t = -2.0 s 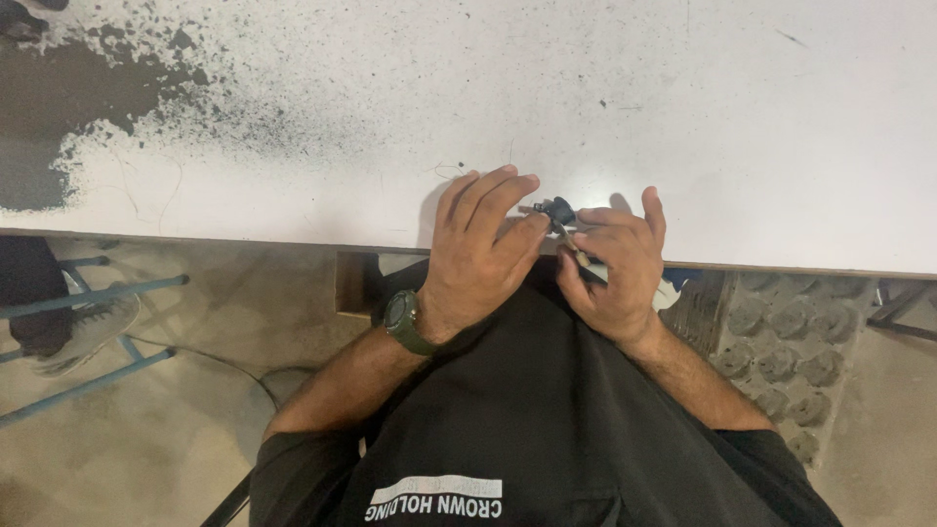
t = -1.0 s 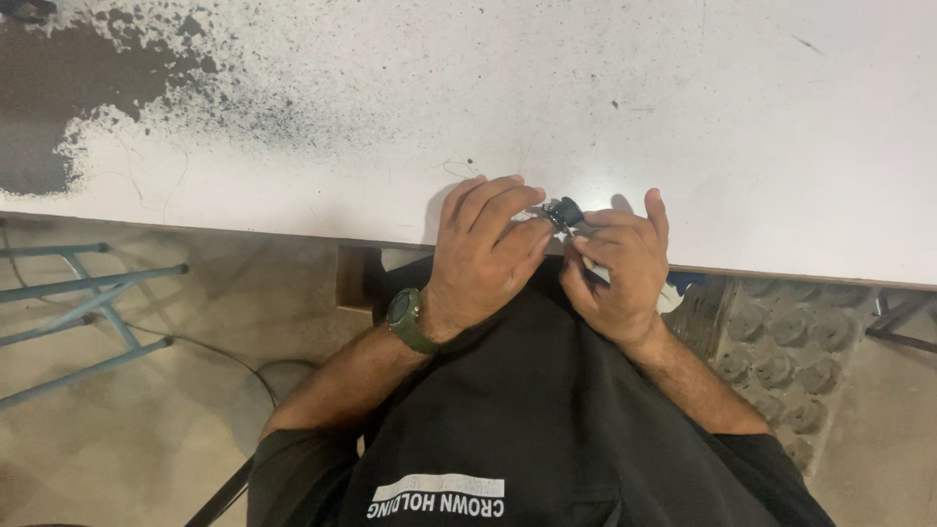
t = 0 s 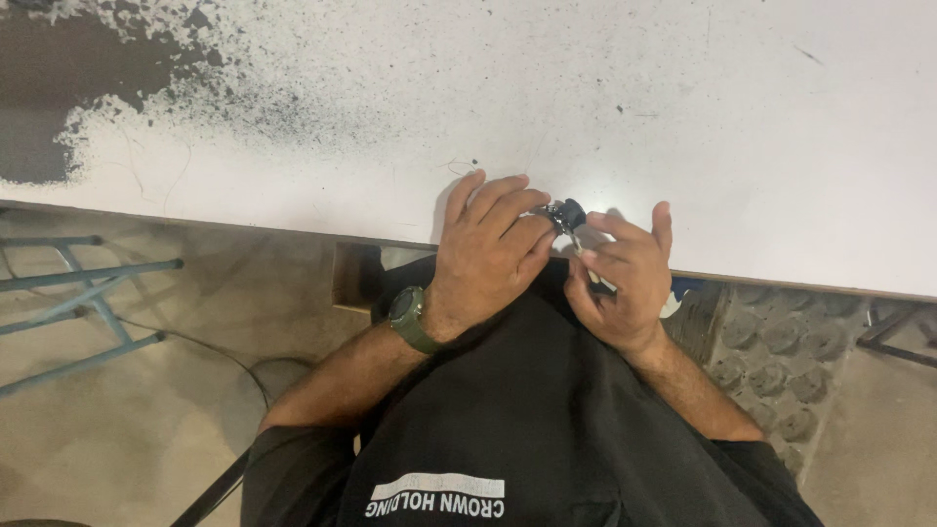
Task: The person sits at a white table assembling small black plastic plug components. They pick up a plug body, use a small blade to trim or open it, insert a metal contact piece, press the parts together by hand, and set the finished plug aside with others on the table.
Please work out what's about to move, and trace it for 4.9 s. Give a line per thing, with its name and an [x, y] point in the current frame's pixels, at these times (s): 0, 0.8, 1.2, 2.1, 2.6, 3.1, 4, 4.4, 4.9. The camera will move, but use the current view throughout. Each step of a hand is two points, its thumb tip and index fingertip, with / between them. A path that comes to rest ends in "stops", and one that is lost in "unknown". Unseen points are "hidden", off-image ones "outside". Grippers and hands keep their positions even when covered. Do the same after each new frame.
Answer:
small blade with taped handle: [587, 266] [611, 241] [593, 187] [585, 197] [581, 199] [586, 192] [588, 253] [758, 231] outside
black plastic plug body: [567, 217] [566, 212] [561, 212] [557, 218] [559, 224] [557, 222] [573, 221] [632, 197] hidden
left hand: [548, 237]/[546, 224] [552, 234]/[546, 195] [537, 226]/[538, 183] [523, 226]/[525, 218] [548, 218]/[545, 209] [535, 230]/[523, 223] [554, 238]/[543, 234] [541, 242]/[539, 237] [472, 222]/[470, 220]
right hand: [578, 253]/[587, 256] [600, 237]/[597, 232] [559, 236]/[575, 200] [551, 239]/[572, 213] [550, 245]/[567, 216] [556, 243]/[572, 207] [577, 246]/[583, 239] [622, 222]/[633, 213] [924, 228]/outside

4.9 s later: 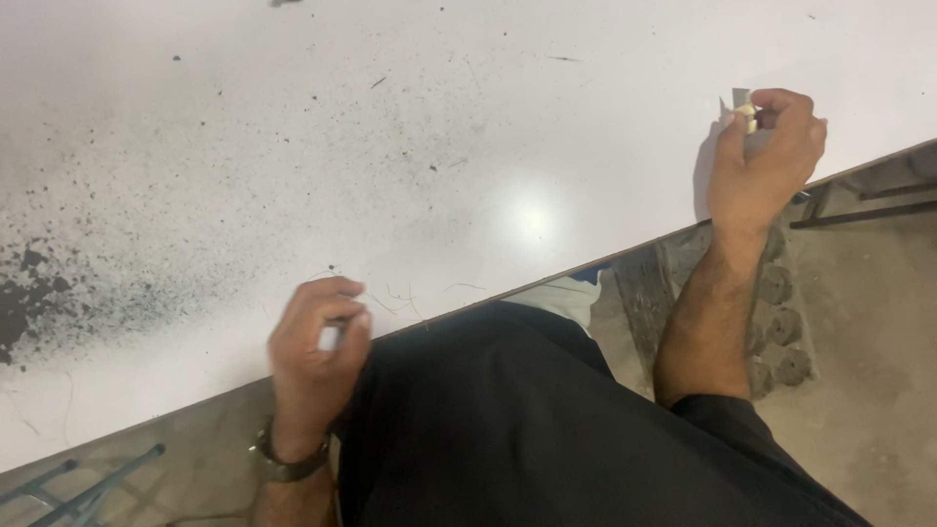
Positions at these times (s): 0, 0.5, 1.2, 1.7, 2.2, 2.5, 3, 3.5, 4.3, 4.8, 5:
small blade with taped handle: [747, 113] [732, 118] [553, 169] [532, 180] [457, 243] [463, 241] [470, 240] [485, 254] [471, 291] [472, 294] [473, 301]
black plastic plug body: hidden hidden hidden [418, 236] [438, 281] [441, 277] [441, 270] stops
left hand: [356, 312]/[351, 312] [120, 429]/[110, 420] unknown
right hand: [739, 138]/[754, 113] [725, 134]/[739, 110] [551, 178]/[554, 155] [534, 209]/[520, 196] [458, 291]/[449, 261] [459, 288]/[455, 262] [460, 283]/[464, 260] [473, 274]/[469, 267] [462, 289]/[462, 285] [464, 290]/[465, 288] [468, 298]/[471, 299]

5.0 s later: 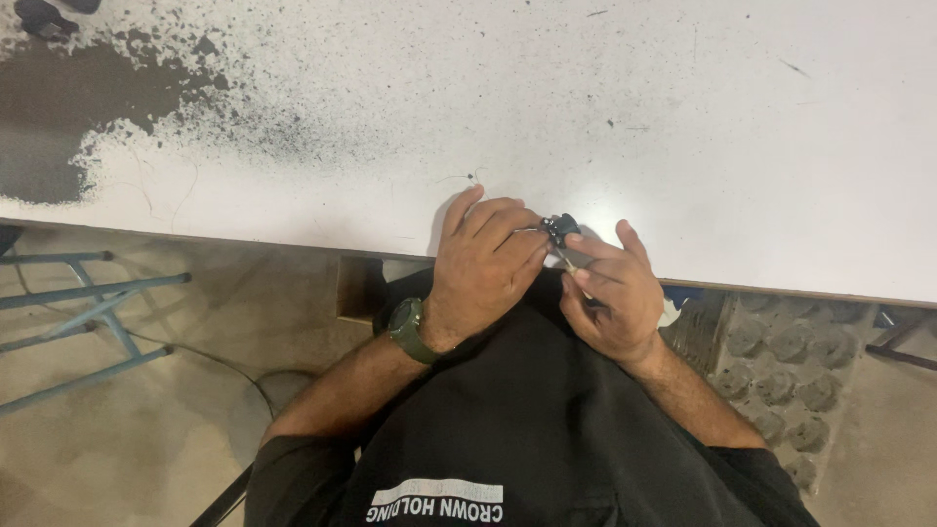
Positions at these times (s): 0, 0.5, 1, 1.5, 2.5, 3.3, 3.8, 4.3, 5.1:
small blade with taped handle: [577, 274] [575, 263] [600, 197] [585, 212] [588, 214] [586, 215] [622, 232] [581, 267] [843, 201]
black plastic plug body: [561, 228] [560, 229] [564, 224] [559, 240] [563, 237] [560, 238] [572, 233] [572, 235] [832, 168]
left hand: [546, 247]/[544, 236] [539, 254]/[541, 242] [544, 242]/[561, 189] [526, 242]/[522, 237] [538, 242]/[542, 229] [546, 228]/[547, 219] [546, 243]/[536, 238] [554, 252]/[543, 248] [530, 270]/[536, 258]
right hand: [569, 269]/[581, 271] [568, 258]/[572, 261] [567, 250]/[585, 212] [566, 261]/[575, 229] [557, 257]/[578, 231] [554, 257]/[576, 235] [592, 250]/[598, 242] [578, 265]/[585, 260] [834, 189]/[845, 182]

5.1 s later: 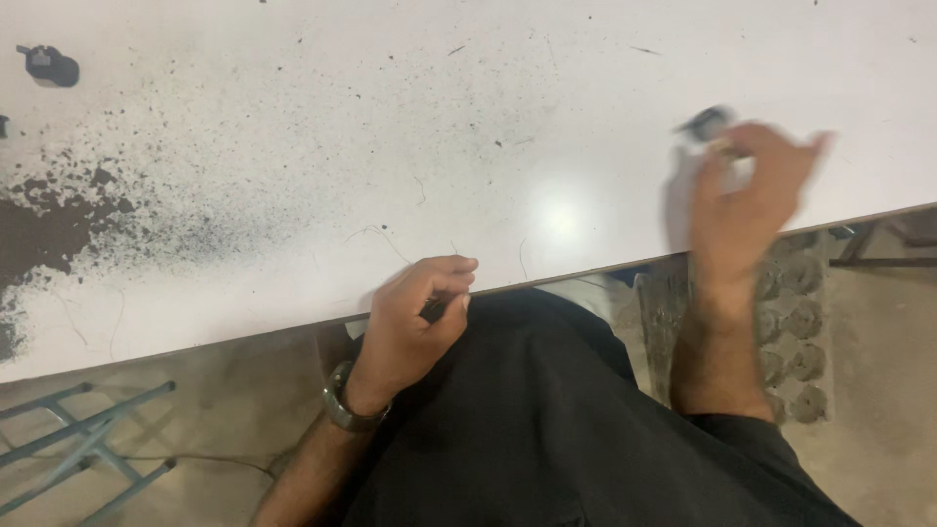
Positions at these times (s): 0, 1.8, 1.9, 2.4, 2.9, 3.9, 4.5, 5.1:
small blade with taped handle: [726, 151] [594, 197] [593, 195] [589, 198] [585, 190] [507, 207] [505, 218] [505, 274]
black plastic plug body: hidden hidden hidden [488, 162] [488, 162] [488, 162] [481, 245] [475, 246]
bunch of black plug bodies: hidden hidden [339, 51] [433, 110] stops
right hand: [717, 142]/[721, 134] [594, 201]/[596, 187] [593, 201]/[595, 187] [588, 202]/[592, 186] [586, 197]/[593, 177] [498, 277]/[492, 223] [490, 265]/[496, 234] [500, 277]/[505, 265]

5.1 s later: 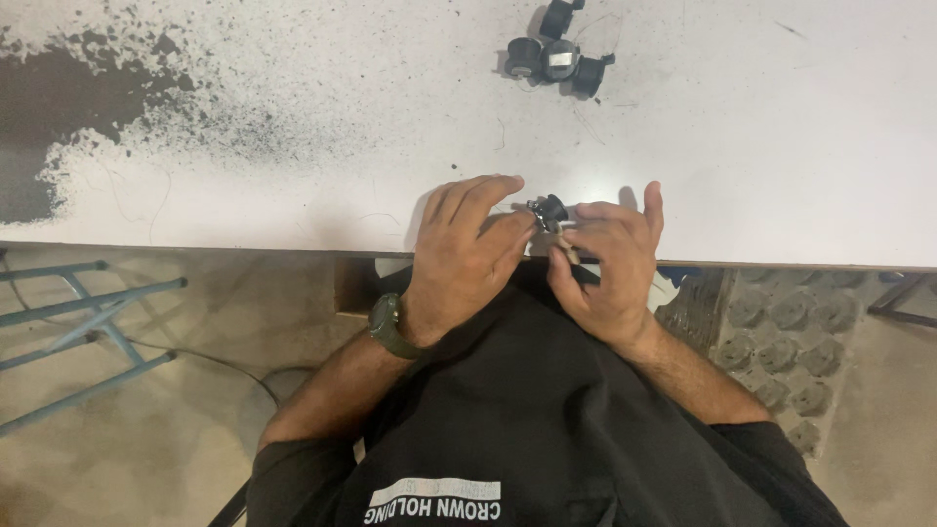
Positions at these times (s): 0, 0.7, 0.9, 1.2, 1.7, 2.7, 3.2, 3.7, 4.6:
small blade with taped handle: [567, 247] [570, 259] [570, 260] [561, 255] [564, 257] [575, 184] [573, 188] [573, 188] [567, 258]
left hand: [527, 235]/[528, 218] [542, 238]/[546, 223] [531, 233]/[531, 221] [532, 230]/[528, 219] [527, 233]/[532, 215] [517, 224]/[518, 211] [523, 233]/[526, 219] [518, 223]/[510, 216] [533, 236]/[522, 227]
right hand: [559, 249]/[571, 238] [557, 247]/[566, 244] [559, 246]/[566, 243] [557, 252]/[564, 254] [557, 244]/[557, 247] [545, 232]/[561, 203] [542, 236]/[561, 209] [548, 238]/[560, 207] [551, 246]/[560, 241]

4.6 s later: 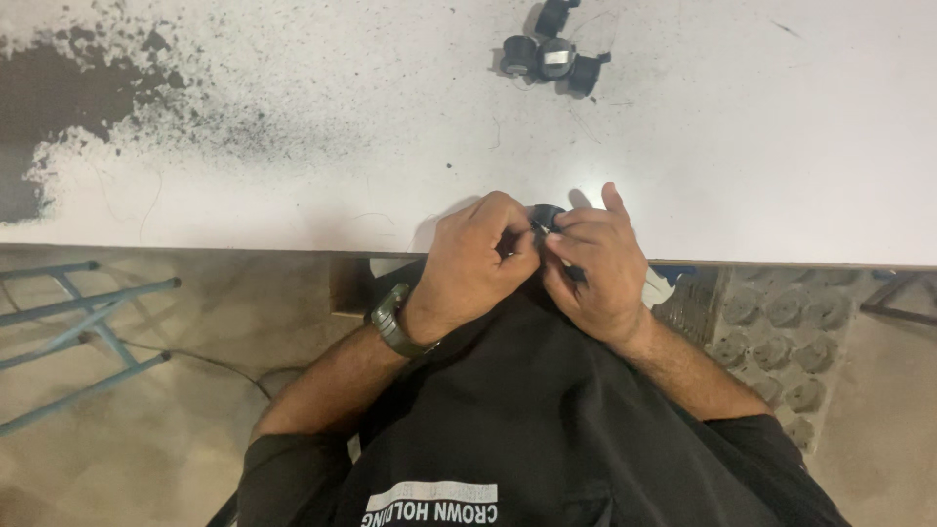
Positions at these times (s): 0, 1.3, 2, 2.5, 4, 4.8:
small blade with taped handle: [562, 258] [796, 150] [779, 156] [564, 182] [561, 252] [552, 252]
black plastic plug body: [584, 75] [584, 75] [546, 174] [536, 234] [538, 212] [531, 217]
left hand: [529, 235]/[518, 226] [517, 140]/[521, 76] [538, 194]/[554, 155] [523, 238]/[548, 203] [526, 239]/[527, 227] [518, 235]/[516, 229]
right hand: [546, 245]/[555, 240] [791, 175]/[805, 159] [774, 172]/[780, 166] [544, 246]/[555, 201] [548, 241]/[556, 238] [546, 247]/[551, 252]

